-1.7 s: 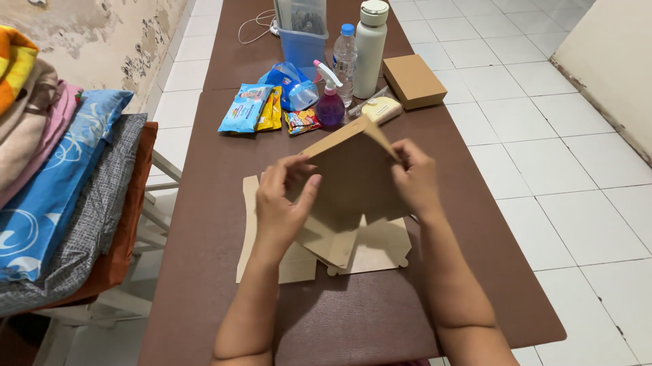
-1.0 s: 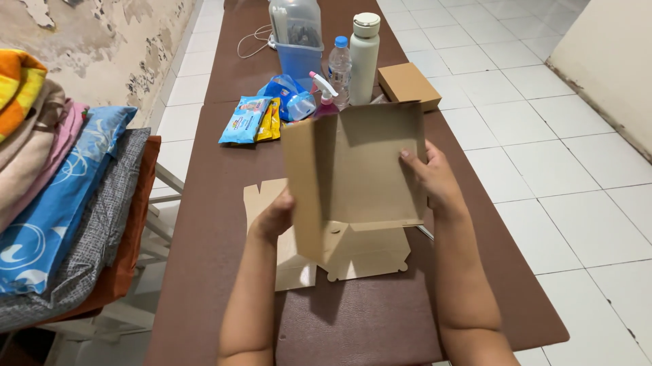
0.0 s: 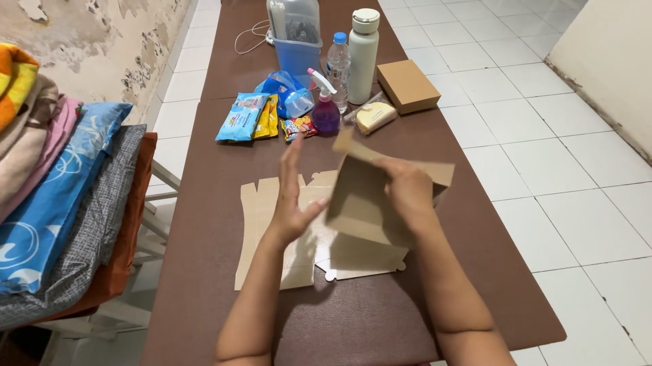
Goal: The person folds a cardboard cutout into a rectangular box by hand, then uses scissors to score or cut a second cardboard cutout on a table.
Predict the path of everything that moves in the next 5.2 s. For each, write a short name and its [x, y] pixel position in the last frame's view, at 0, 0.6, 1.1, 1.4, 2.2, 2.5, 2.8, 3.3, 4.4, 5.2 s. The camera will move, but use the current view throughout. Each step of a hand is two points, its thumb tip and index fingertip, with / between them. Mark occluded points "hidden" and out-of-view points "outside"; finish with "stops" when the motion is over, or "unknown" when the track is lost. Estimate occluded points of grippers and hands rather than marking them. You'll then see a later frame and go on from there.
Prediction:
brown folded cardboard box: [382, 193] [352, 207] [337, 204] [336, 203] [322, 199] [321, 194] [313, 187] [321, 190] [314, 140] [313, 148]
left hand: [326, 202]/[299, 141] [319, 187]/[327, 181] [306, 185]/[313, 185] [299, 183]/[309, 183] [277, 171]/[283, 173] [273, 170]/[279, 172] [260, 171]/[271, 170] [273, 169]/[281, 172] [334, 187]/[276, 139] [333, 197]/[328, 175]
right hand: [388, 178]/[376, 159] [351, 181]/[343, 180] [350, 178]/[343, 177] [357, 175]/[348, 174] [361, 170]/[348, 168] [366, 166]/[353, 163] [354, 166]/[359, 133] [391, 147]/[375, 137] [355, 192]/[352, 144] [336, 202]/[333, 162]

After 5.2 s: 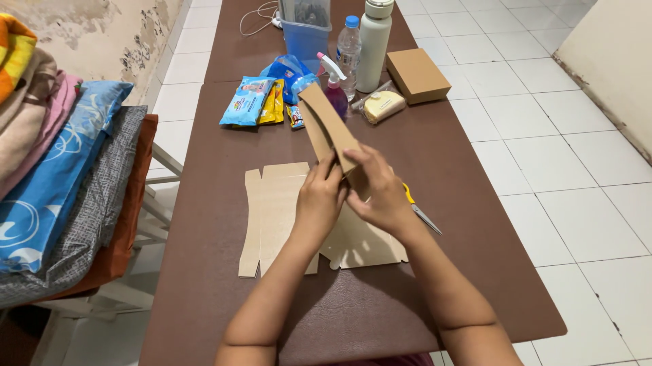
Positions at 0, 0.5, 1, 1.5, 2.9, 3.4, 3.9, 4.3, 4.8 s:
brown folded cardboard box: [331, 134] [333, 138] [325, 139] [447, 83] [413, 58] stops
flat cardboard cutout: [334, 230] [334, 230] [334, 230] [334, 230] [326, 215] [325, 213] [323, 212] [321, 214] [312, 215]
yellow-handled scissors: [416, 207] [416, 207] [416, 207] [416, 207] [403, 193] [402, 194] [409, 192] [406, 188] [375, 214]
left hand: [345, 186]/[342, 163] [317, 162]/[272, 137] [308, 152]/[262, 143] [344, 183]/[327, 155] [358, 204]/[353, 186] [372, 217]/[367, 188] [371, 217]/[373, 193] [371, 219]/[375, 196] [367, 205]/[366, 175]
right hand: [350, 191]/[350, 150] [342, 186]/[341, 155] [374, 160]/[372, 141] [468, 104]/[472, 112] [394, 202]/[411, 190] [404, 198]/[400, 194] [401, 193]/[408, 202] [398, 193]/[393, 182] [376, 220]/[371, 202]

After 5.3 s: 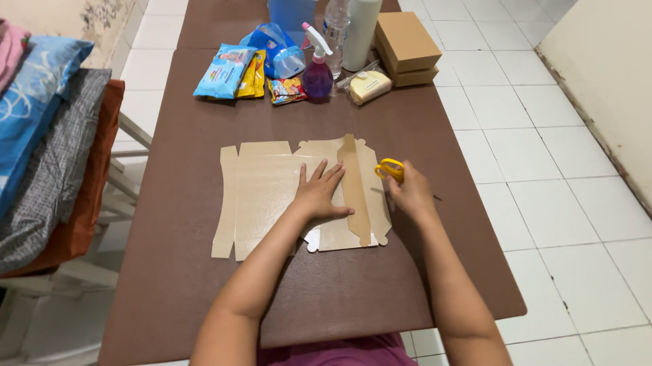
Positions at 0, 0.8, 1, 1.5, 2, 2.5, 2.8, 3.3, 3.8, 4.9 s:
yellow-handled scissors: [397, 174] [368, 142] [370, 157] [374, 193] [370, 157] [371, 181] [368, 138] [380, 223] [368, 139] [387, 187]
left hand: [350, 216]/[342, 168] [349, 217]/[335, 165] [345, 194]/[338, 164] [345, 194]/[337, 166] [341, 187]/[337, 165] [342, 188]/[339, 166] [341, 185]/[337, 163] [343, 188]/[338, 165] [342, 187]/[338, 165] [349, 181]/[331, 148]
right hand: [388, 175]/[396, 173] [364, 143]/[364, 140] [365, 162]/[367, 155] [373, 196]/[374, 194] [369, 159]/[369, 154] [370, 186]/[371, 180] [364, 137]/[364, 134] [382, 221]/[384, 220] [364, 138]/[364, 133] [374, 185]/[373, 190]

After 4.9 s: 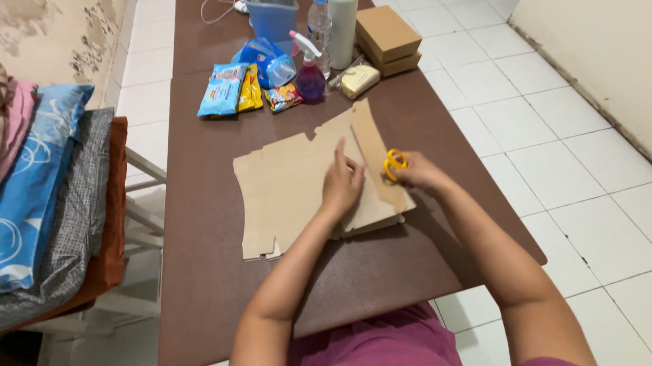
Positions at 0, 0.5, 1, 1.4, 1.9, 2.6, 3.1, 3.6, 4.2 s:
flat cardboard cutout: [318, 183] [311, 196] stops
yellow-handled scissors: [399, 167] [381, 168] [378, 168] [382, 174] [366, 138] [375, 153] [372, 169] [373, 156] [375, 181]
left hand: [362, 169]/[340, 140] [319, 155]/[323, 159] [334, 168]/[314, 141] [344, 174]/[334, 150] stops
right hand: [386, 168]/[386, 173] [365, 175]/[366, 174] [361, 177]/[367, 164] [374, 177]/[376, 175] [360, 140]/[359, 136] [370, 156]/[369, 152] [373, 169]/[372, 165] [368, 156]/[368, 153] [378, 180]/[377, 176]

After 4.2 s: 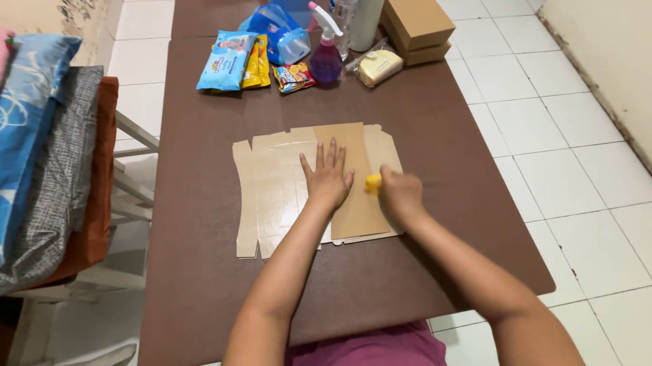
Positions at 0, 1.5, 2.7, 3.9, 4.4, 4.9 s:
flat cardboard cutout: [311, 189] [340, 189] [324, 187] [315, 186] stops
yellow-handled scissors: [383, 184] [454, 163] [406, 197] [404, 180] [384, 132] [393, 186]
left hand: [351, 171]/[341, 145] [291, 152]/[288, 135] [394, 155]/[356, 144] [373, 201]/[358, 146] [373, 200]/[353, 137] [358, 173]/[354, 139]
right hand: [386, 183]/[385, 179] [443, 163]/[454, 135] [390, 199]/[400, 187] [391, 180]/[399, 174] [376, 132]/[377, 131] [393, 188]/[393, 185]

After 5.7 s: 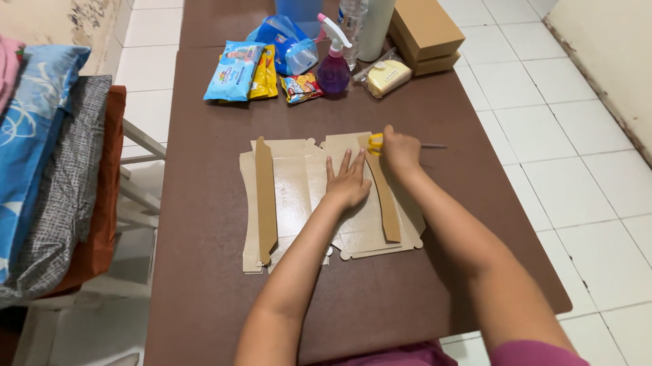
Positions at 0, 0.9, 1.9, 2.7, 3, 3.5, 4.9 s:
flat cardboard cutout: [322, 197] [323, 198] [325, 198] [322, 199] [347, 194] [341, 196] [333, 202]
yellow-handled scissors: [394, 144] [391, 130] [392, 131] [420, 205] [421, 185] [405, 166] [382, 143]
left hand: [366, 182]/[361, 150] [363, 178]/[360, 148] [363, 175]/[359, 147] [386, 194]/[372, 161] [391, 185]/[382, 149] [316, 181]/[308, 177] [361, 209]/[340, 160]
right hand: [386, 146]/[389, 140] [381, 129]/[383, 123] [378, 133]/[383, 128] [404, 205]/[414, 194] [405, 185]/[408, 190] [382, 183]/[391, 170] [374, 143]/[373, 139]

